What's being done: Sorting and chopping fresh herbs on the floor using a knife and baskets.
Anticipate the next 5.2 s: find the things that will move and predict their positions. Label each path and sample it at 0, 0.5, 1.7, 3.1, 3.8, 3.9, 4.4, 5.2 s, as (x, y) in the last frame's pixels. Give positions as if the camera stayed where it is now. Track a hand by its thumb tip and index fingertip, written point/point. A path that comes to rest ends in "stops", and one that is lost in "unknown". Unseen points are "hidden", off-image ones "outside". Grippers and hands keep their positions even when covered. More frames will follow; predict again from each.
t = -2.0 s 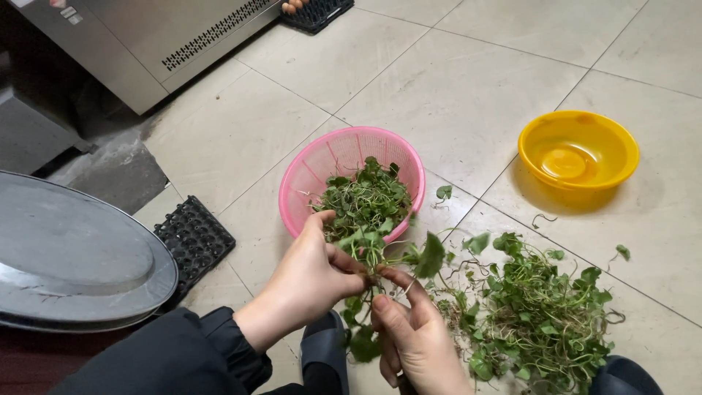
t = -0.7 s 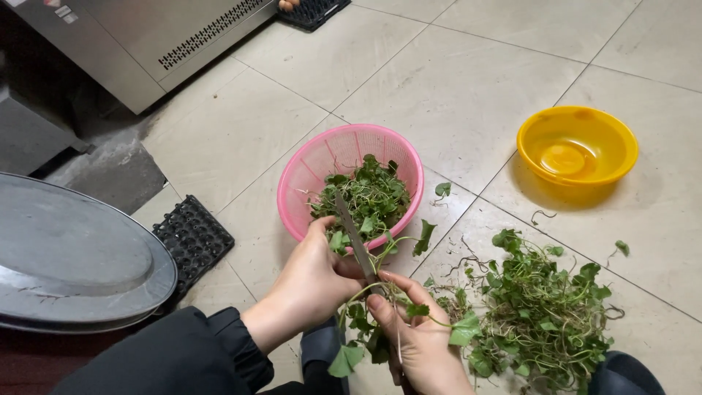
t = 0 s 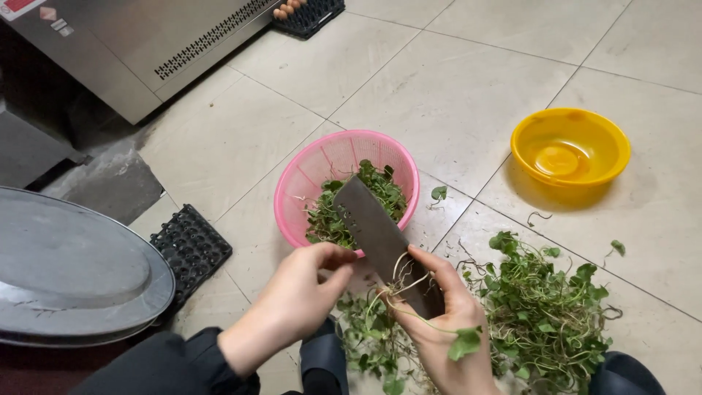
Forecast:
dark knife with wooden handle: (389, 250) (396, 244) (355, 271) (368, 264) (454, 251) (460, 250) (474, 253) (424, 263)
herb sprig with roots: (411, 305) (389, 289) (366, 260) (376, 285) (373, 255) (373, 253) (349, 246) (384, 262)
left hand: (344, 277)/(356, 264) (373, 295)/(374, 289) (356, 258)/(368, 271) (361, 275)/(376, 273) (363, 261)/(374, 259) (361, 258)/(372, 255) (338, 237)/(353, 236) (383, 264)/(394, 262)
right hand: (389, 307)/(411, 249) (403, 294)/(443, 225) (374, 324)/(378, 246) (377, 317)/(385, 261) (479, 238)/(440, 227) (485, 236)/(446, 231) (501, 227)/(455, 223) (448, 259)/(407, 282)

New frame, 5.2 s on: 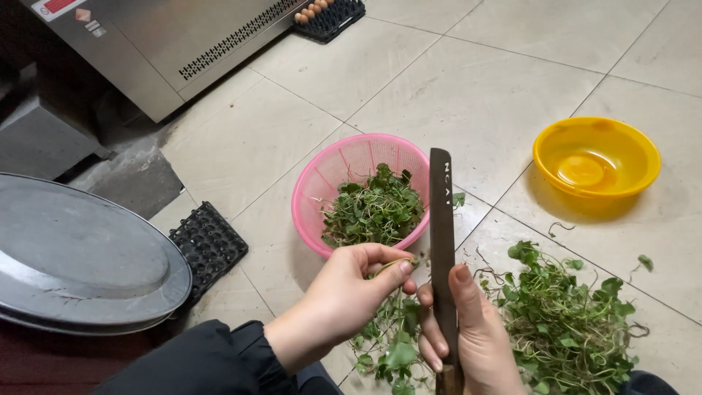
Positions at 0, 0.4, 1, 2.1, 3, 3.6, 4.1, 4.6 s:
dark knife with wooden handle: (443, 269) (471, 252) (426, 263) (433, 261) (473, 297) (467, 302) (464, 292) (454, 260)
tangled bunch of green herbs: (389, 342) (389, 342) (389, 342) (389, 342) (389, 342) (389, 342) (397, 322) (378, 276)
left hand: (403, 269)/(414, 267) (396, 261)/(404, 259) (397, 256)/(401, 258) (404, 264)/(403, 263) (338, 273)/(339, 275) (357, 358)/(356, 359) (383, 340)/(381, 340) (348, 257)/(346, 264)
right hand: (468, 266)/(425, 288) (504, 252)/(455, 231) (454, 274)/(408, 295) (457, 277)/(422, 263) (473, 273)/(457, 283) (462, 282)/(465, 275) (462, 276)/(457, 277) (473, 249)/(424, 237)

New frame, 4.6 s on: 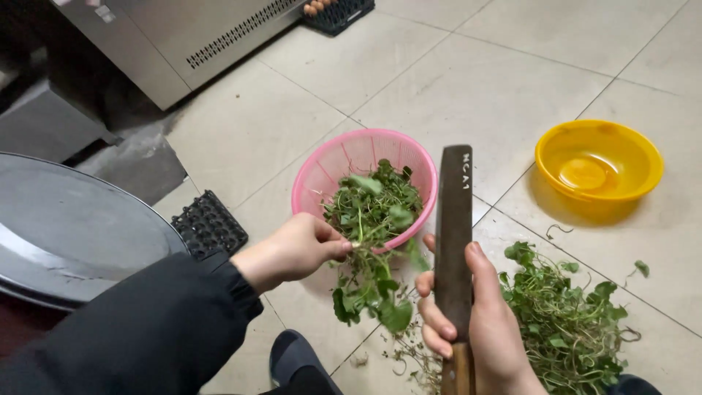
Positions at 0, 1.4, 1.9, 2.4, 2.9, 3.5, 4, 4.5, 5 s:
dark knife with wooden handle: (454, 258) (499, 232) (466, 242) (574, 217) (471, 230) (486, 221) (444, 270) (436, 277) (465, 237)
tangled bunch of green herbs: (373, 269) (372, 240) (376, 253) (367, 241) (372, 240) (361, 240) (322, 223) (339, 233) (347, 239)
left hand: (346, 250)/(344, 258) (323, 234)/(315, 241) (335, 255)/(335, 256) (321, 243)/(319, 240) (336, 239)/(327, 250) (326, 236)/(324, 237) (296, 215)/(293, 224) (307, 228)/(303, 230) (322, 237)/(316, 245)
right hand: (474, 248)/(424, 234) (429, 273)/(459, 215) (402, 285)/(438, 228) (473, 265)/(505, 202) (403, 293)/(422, 227) (422, 291)/(431, 224) (426, 354)/(418, 264) (405, 329)/(404, 258) (415, 289)/(436, 228)

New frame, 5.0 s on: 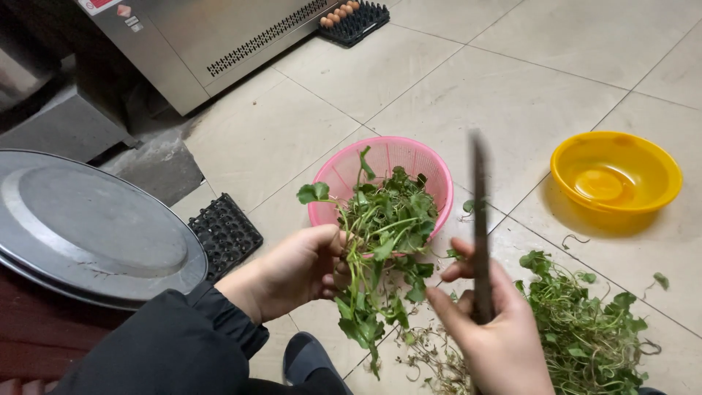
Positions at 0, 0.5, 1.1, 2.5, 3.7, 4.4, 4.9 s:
dark knife with wooden handle: (482, 252) (528, 243) (548, 254) (398, 285) (375, 255) (408, 215) (440, 301)
tangled bunch of green herbs: (371, 252) (381, 254) (351, 312) (357, 337) stops
herb sprig with roots: hidden (477, 273) (486, 264) (390, 256) (379, 241) hidden hidden
left hand: (340, 248)/(335, 256) (340, 237)/(335, 252) (333, 281)/(333, 265) (377, 264)/(380, 261) (356, 247)/(353, 249) (377, 370)/(377, 375) outside
right hand: (431, 302)/(452, 243) (464, 274)/(481, 239) (483, 267)/(489, 241) (400, 307)/(394, 262) (377, 268)/(375, 245) (368, 173)/(389, 183) (399, 242)/(411, 227)

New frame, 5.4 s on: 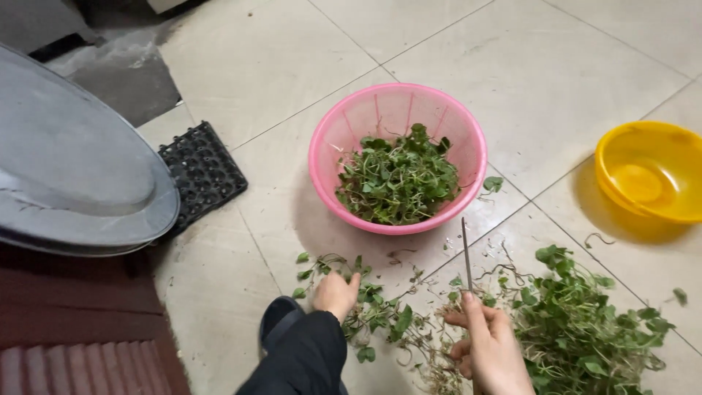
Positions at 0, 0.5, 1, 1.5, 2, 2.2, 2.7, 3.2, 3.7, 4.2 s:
dark knife with wooden handle: (469, 285) (473, 287) (546, 268) (532, 267) (485, 255) (506, 252) (526, 257) (550, 255) (500, 275) (443, 265)
tangled bunch of green herbs: (367, 302) (349, 280) (377, 272) (367, 270) (380, 273) (401, 281) (410, 281) (420, 275) (387, 271) (381, 267)
left hand: (356, 278)/(340, 288) (336, 276)/(339, 282) (370, 233)/(379, 241) (400, 222)/(410, 202) (421, 249)/(417, 193) (411, 284)/(425, 194) (407, 283)/(440, 232) (430, 272)/(441, 250) (431, 264)/(434, 245) (421, 274)/(424, 262)
right hand: (472, 298)/(470, 316) (487, 285)/(460, 292) (588, 269)/(502, 229) (595, 331)/(477, 249) (519, 283)/(465, 260) (548, 275)/(478, 251) (573, 299)/(487, 289) (591, 263)/(515, 225) (548, 282)/(474, 248) (473, 274)/(424, 282)

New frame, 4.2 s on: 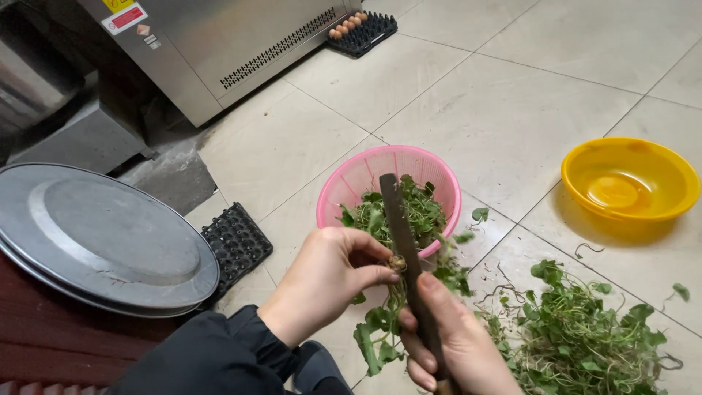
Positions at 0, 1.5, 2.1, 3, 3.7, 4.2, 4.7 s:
dark knife with wooden handle: (414, 274) (427, 268) (484, 258) (402, 259) (398, 213) (377, 244) (372, 248)
tangled bunch of green herbs: (395, 302) (380, 351) stops
thin leafy herb stem: hidden hidden (409, 268) (382, 249) (335, 224) (352, 244) (350, 233)
left hand: (387, 277)/(390, 269) (396, 268)/(407, 265) (385, 236)/(397, 242) (373, 236)/(376, 236) (325, 216)/(331, 219) (344, 237)/(346, 237) (350, 241)/(348, 240)
right hand: (434, 277)/(403, 291) (462, 275)/(398, 252) (514, 253)/(436, 230) (417, 248)/(386, 288) (400, 200)/(384, 210) (393, 245)/(367, 247) (387, 246)/(365, 254)

